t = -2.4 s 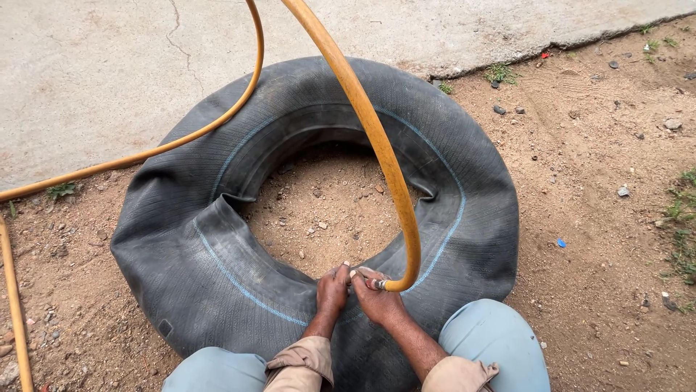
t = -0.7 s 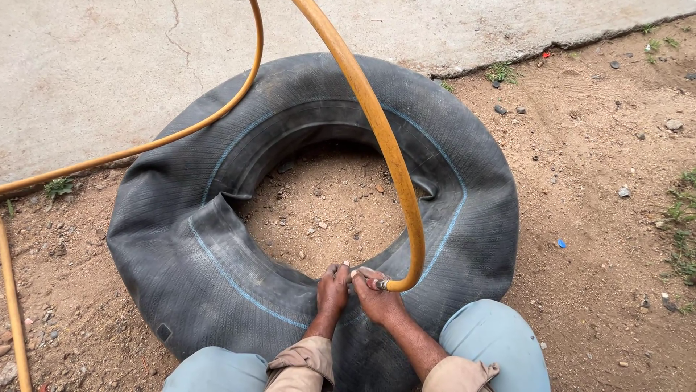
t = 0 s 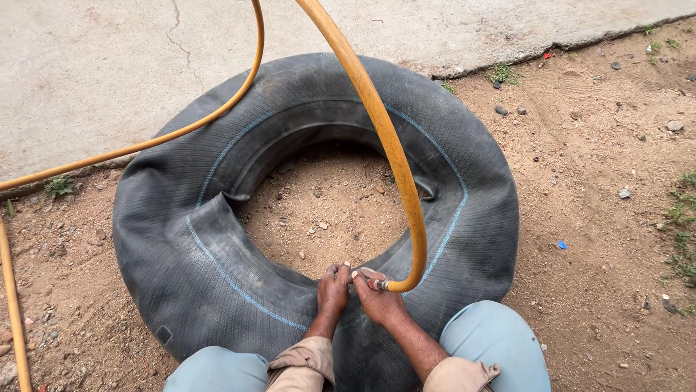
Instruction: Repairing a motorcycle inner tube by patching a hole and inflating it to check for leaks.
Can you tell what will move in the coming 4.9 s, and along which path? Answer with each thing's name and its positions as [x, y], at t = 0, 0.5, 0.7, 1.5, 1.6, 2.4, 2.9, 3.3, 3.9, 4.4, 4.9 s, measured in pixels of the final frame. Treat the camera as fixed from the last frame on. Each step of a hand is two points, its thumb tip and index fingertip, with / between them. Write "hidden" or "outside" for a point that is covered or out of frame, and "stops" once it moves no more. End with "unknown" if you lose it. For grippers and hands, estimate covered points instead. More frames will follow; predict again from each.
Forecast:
yellow air hose with nozzle: [413, 207] [416, 206] [416, 206] [417, 207] [417, 207] [423, 207] [426, 207] [429, 208] [433, 207] [441, 204] [441, 202]

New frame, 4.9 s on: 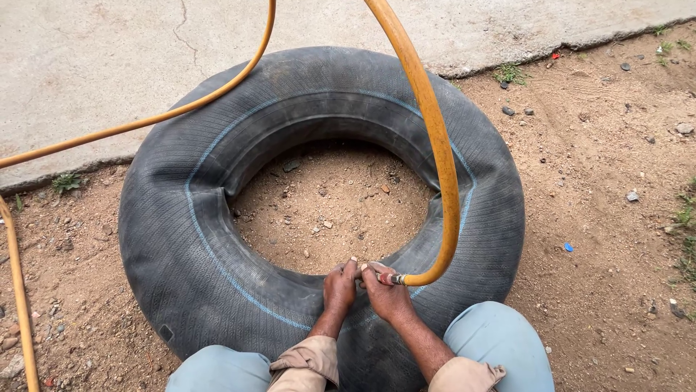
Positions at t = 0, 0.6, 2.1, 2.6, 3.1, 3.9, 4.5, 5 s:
yellow air hose with nozzle: [450, 203] [438, 200] [440, 207] [442, 209] [455, 203] [433, 195] [462, 172] [447, 171]
left hand: [352, 258]/[353, 269] [350, 259]/[355, 271] [352, 260]/[351, 265] [349, 260]/[350, 266] [351, 262]/[353, 273] [354, 245]/[353, 252] [354, 241]/[358, 248] [361, 237]/[359, 242]
right hand: [365, 268]/[361, 279] [361, 268]/[363, 279] [362, 279]/[367, 283] [361, 281]/[364, 283] [361, 284]/[365, 284] [364, 259]/[368, 265] [367, 252]/[365, 255] [358, 243]/[359, 261]

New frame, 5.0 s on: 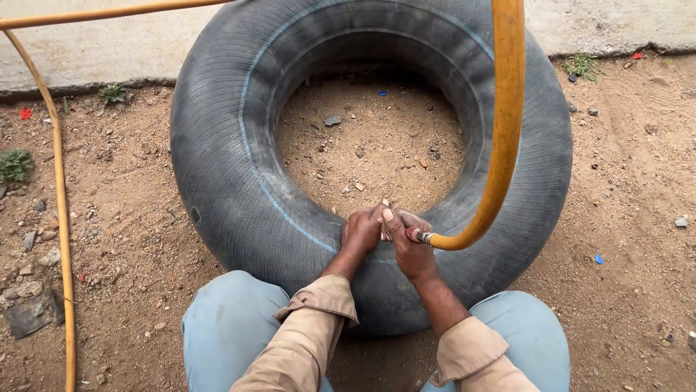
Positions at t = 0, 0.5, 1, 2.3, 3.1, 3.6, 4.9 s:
yellow air hose with nozzle: [505, 150] [547, 148] [564, 129] [482, 123] [525, 117] [519, 109] [516, 120]
right hand: [388, 212]/[385, 231] [395, 209]/[387, 227] [403, 194]/[398, 219] [387, 186]/[383, 204] [395, 185]/[390, 205] stops

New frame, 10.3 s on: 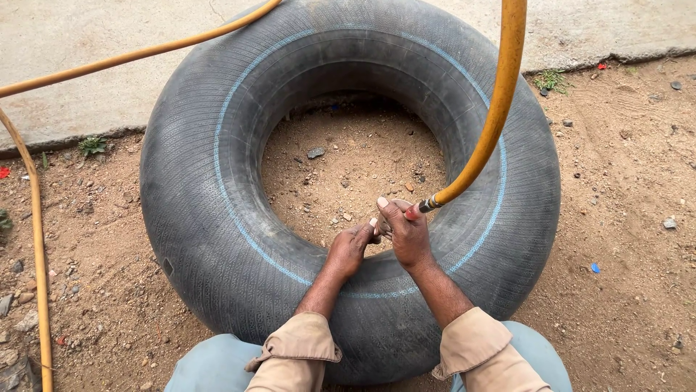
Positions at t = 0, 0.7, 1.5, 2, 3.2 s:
yellow air hose with nozzle: [497, 118] [503, 119] [514, 120] stops
left hand: [370, 223]/[378, 232] [368, 219]/[376, 230] [372, 215]/[364, 234] stops

